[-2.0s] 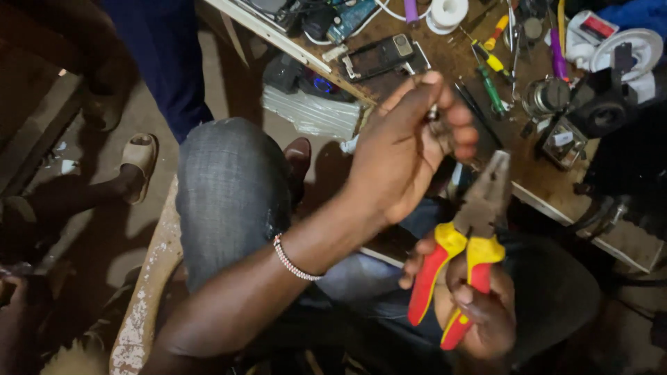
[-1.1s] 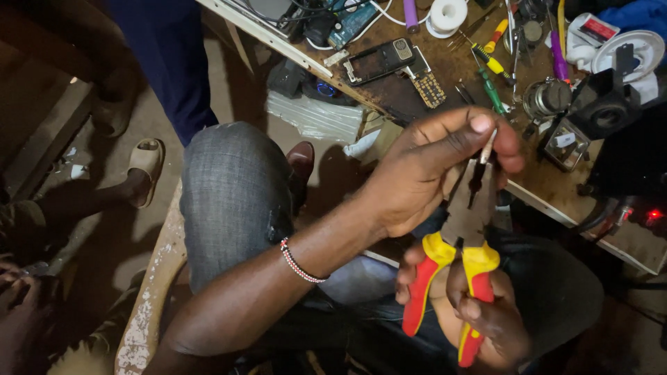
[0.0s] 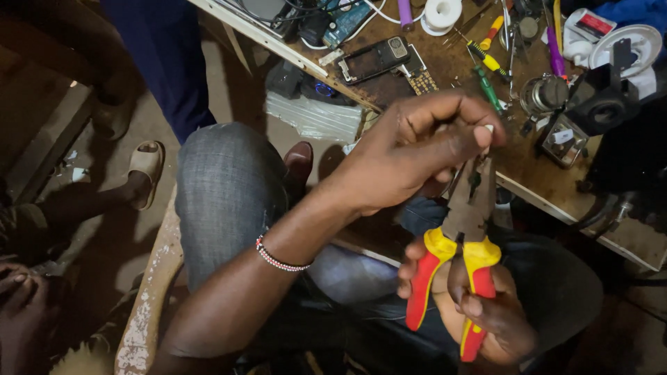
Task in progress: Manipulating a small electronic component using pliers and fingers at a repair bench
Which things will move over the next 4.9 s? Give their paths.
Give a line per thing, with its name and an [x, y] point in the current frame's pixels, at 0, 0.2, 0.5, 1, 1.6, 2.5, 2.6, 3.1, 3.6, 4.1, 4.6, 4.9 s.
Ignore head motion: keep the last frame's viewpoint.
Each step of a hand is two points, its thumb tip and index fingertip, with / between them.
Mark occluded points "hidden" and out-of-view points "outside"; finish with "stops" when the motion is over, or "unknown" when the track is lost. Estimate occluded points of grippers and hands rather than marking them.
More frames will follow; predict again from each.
small white cylindrical component: [488, 139] [485, 108] [492, 109] [491, 112] [493, 135] [484, 134] [483, 134] [482, 135] [479, 134] [481, 147] [486, 158] [478, 157]
left hand: [489, 134]/[503, 142] [481, 117]/[499, 110] [486, 117]/[506, 96] [484, 121]/[499, 90] [488, 131]/[500, 118] [476, 127]/[491, 115] [475, 127]/[490, 115] [470, 132]/[489, 122] [464, 137]/[482, 124] [483, 127]/[502, 117] [492, 135]/[499, 140] [489, 130]/[491, 141]
right hand: [466, 304]/[458, 309] [458, 303]/[447, 307] [462, 301]/[450, 306] [463, 300]/[452, 301] [462, 304]/[452, 309] [467, 303]/[446, 294] [466, 302]/[455, 308] [465, 299]/[451, 298] [461, 298]/[443, 293] [478, 309]/[472, 315] [481, 318]/[469, 321] [486, 315]/[471, 323]

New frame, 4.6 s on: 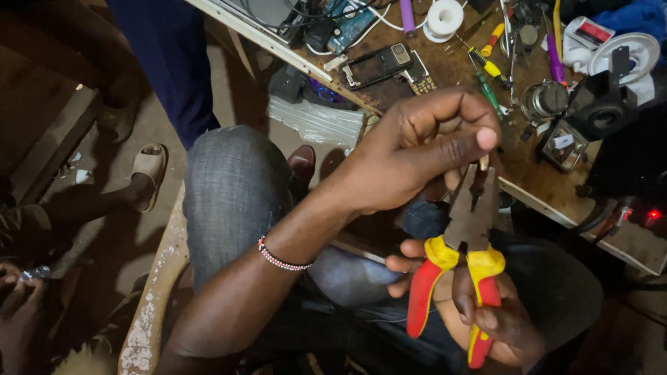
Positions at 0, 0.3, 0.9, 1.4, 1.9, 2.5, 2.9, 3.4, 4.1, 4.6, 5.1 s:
red and yellow handled pliers: [463, 253] [462, 252] [459, 248] [465, 253] [462, 250] [456, 247] [452, 245] [451, 245] [460, 268] [447, 259] [443, 250]
small white cylindrical component: [485, 159] [477, 158] [474, 161] [476, 161] [472, 160] [467, 160] [461, 158] [461, 159] [464, 175] [456, 174] [460, 171]
left hand: [490, 137]/[497, 142] [487, 132]/[490, 143] [488, 140]/[484, 154] [485, 138]/[485, 157] [486, 137]/[469, 157] [486, 136]/[468, 151] [482, 130]/[461, 150] [483, 130]/[462, 148] [480, 152]/[473, 165] [478, 150]/[453, 163] [481, 147]/[445, 163]
right hand: [480, 316]/[468, 320] [484, 313]/[470, 321] [479, 310]/[470, 317] [484, 309]/[474, 321] [487, 308]/[472, 319] [476, 303]/[466, 313] [472, 297]/[457, 309] [463, 301]/[438, 297] [483, 310]/[457, 327] [458, 304]/[439, 313] [435, 288]/[417, 285]

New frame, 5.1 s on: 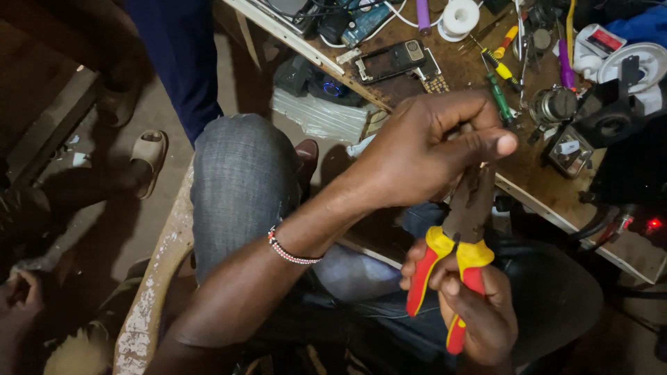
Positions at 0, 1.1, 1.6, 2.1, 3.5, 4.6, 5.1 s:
red and yellow handled pliers: [457, 245] [463, 228] [465, 238] [465, 232] [465, 250] [456, 248] [456, 240]
small white cylindrical component: [484, 165] hidden hidden hidden [476, 163] [452, 156] hidden
left hand: [514, 140]/[474, 155] [490, 128]/[460, 139] [499, 133]/[498, 149] [495, 128]/[482, 139] [495, 136]/[469, 149] [467, 132]/[464, 141] [427, 96]/[428, 106]
right hand: [449, 282]/[429, 279] [433, 241]/[461, 234] [441, 267]/[430, 260] [442, 261]/[434, 249] [479, 298]/[455, 305] [469, 297]/[459, 302] unknown

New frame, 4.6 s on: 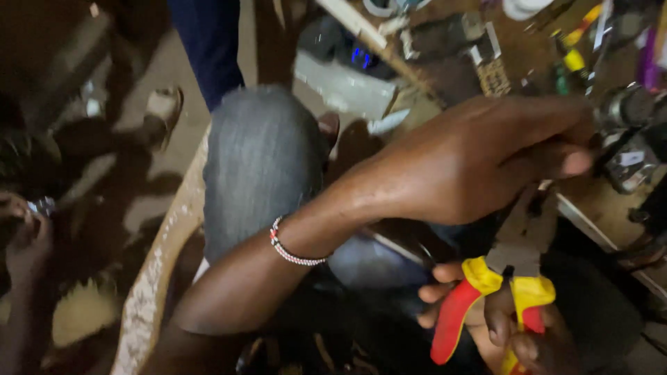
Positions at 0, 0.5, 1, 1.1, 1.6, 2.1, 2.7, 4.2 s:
red and yellow handled pliers: [508, 279] [499, 260] [494, 248] [490, 240] [482, 233] [488, 223] [500, 245] [505, 265]
small white cylindrical component: [545, 184] hidden hidden hidden hidden [505, 121] [541, 144] [562, 131]
left hand: [575, 157]/[568, 169] [523, 100]/[517, 111] [482, 114]/[490, 108] [476, 102]/[474, 105] [482, 121]/[475, 122] [503, 100]/[503, 119] [548, 112]/[553, 136] [575, 102]/[579, 125]

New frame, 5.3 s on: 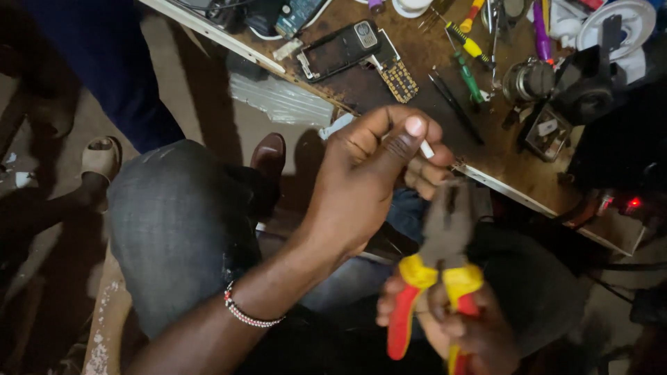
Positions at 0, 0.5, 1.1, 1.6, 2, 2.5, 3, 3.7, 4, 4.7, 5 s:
red and yellow handled pliers: [441, 272] [458, 140] [504, 143] [584, 136] outside outside outside stops
small white cylindrical component: [425, 148] [403, 109] [410, 114] [419, 132] [416, 148] [400, 129] [406, 124] [404, 124] [419, 138] [425, 181] [438, 179]
left hand: [418, 123]/[434, 139] [392, 85]/[403, 105] [397, 99]/[409, 103] [406, 105]/[421, 113] [402, 124]/[416, 128] [395, 101]/[405, 106] [400, 95]/[404, 102] [398, 102]/[417, 90] [407, 117]/[438, 99] [414, 156]/[426, 145] [423, 160]/[437, 149]
right hand: [451, 322]/[437, 314] [462, 195]/[432, 181] [513, 201]/[492, 182] [538, 186]/[551, 156] [527, 46]/[551, 47] [535, 31]/[542, 37] [495, 127]/[497, 124] [468, 124]/[469, 117] [468, 116]/[475, 111] [446, 208]/[463, 180] [454, 200]/[466, 173]

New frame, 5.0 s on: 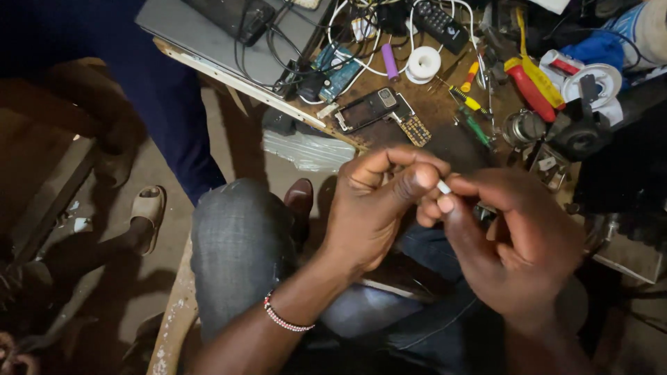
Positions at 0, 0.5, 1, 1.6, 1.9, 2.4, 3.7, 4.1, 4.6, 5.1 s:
small white cylindrical component: [443, 186] [447, 191] [456, 194] [458, 193] [457, 195] [456, 194] [463, 191] [465, 191] [472, 194] [477, 194]
left hand: [432, 173]/[441, 169] [436, 175]/[455, 178] [447, 180]/[466, 182] [447, 177]/[467, 179] [447, 179]/[467, 181] [446, 178]/[467, 180] [448, 179]/[469, 178] [449, 179]/[467, 177] [454, 183]/[465, 175] [453, 184]/[459, 185]
right hand: [454, 200]/[461, 182] [462, 212]/[464, 195] [470, 215]/[473, 204] [468, 211]/[472, 202] [466, 216]/[474, 208] [467, 217]/[473, 202] [481, 209]/[487, 197] [472, 212]/[487, 184] [483, 207]/[493, 191] [484, 210]/[496, 189]

